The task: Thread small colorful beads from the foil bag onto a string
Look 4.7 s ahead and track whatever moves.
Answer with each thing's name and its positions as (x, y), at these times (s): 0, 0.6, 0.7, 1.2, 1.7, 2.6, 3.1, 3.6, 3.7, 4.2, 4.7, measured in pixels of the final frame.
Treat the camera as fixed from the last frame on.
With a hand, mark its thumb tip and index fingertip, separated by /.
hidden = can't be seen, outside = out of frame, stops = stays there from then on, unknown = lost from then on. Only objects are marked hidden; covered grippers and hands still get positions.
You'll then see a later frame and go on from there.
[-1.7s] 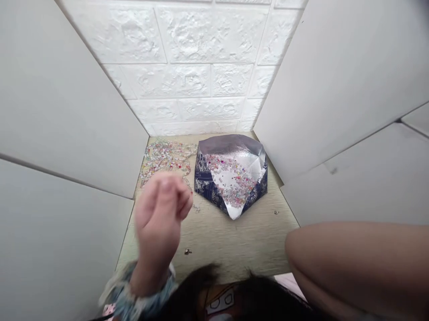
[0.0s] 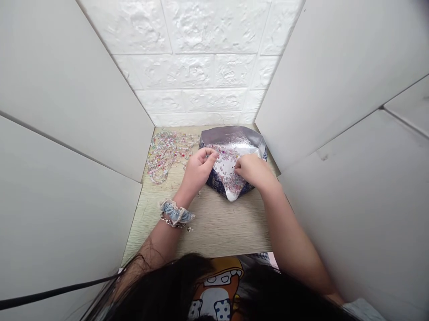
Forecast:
small colorful bead: (235, 169) (222, 156) (222, 154) (220, 154) (219, 153) (218, 153) (219, 153) (218, 153) (218, 153) (217, 155) hidden
right hand: (240, 171)/(241, 175) (224, 157)/(224, 161) (224, 151)/(222, 156) (223, 151)/(221, 155) (223, 151)/(221, 152) (223, 151)/(220, 152) (222, 151)/(219, 151) (221, 151)/(218, 152) (221, 151)/(217, 153) (219, 155)/(216, 158) (221, 158)/(214, 161)

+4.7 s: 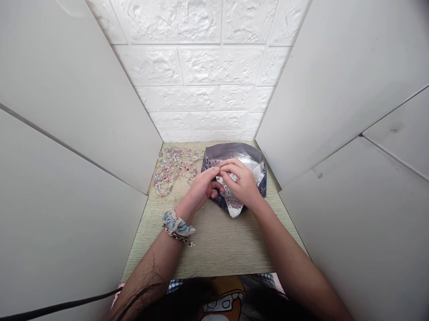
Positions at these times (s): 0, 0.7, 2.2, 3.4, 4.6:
right hand: (224, 172)/(218, 175) (231, 186)/(230, 190) (228, 170)/(227, 173) (226, 171)/(227, 170) (224, 173)/(225, 170)

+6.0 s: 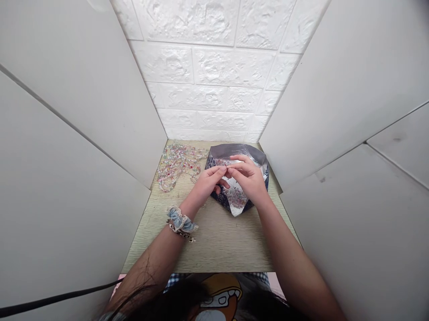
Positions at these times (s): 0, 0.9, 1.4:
thin clear beading string: (225, 169) (213, 166) (215, 167)
left hand: (228, 169)/(231, 173) (214, 164)/(215, 168) (218, 167)/(218, 172)

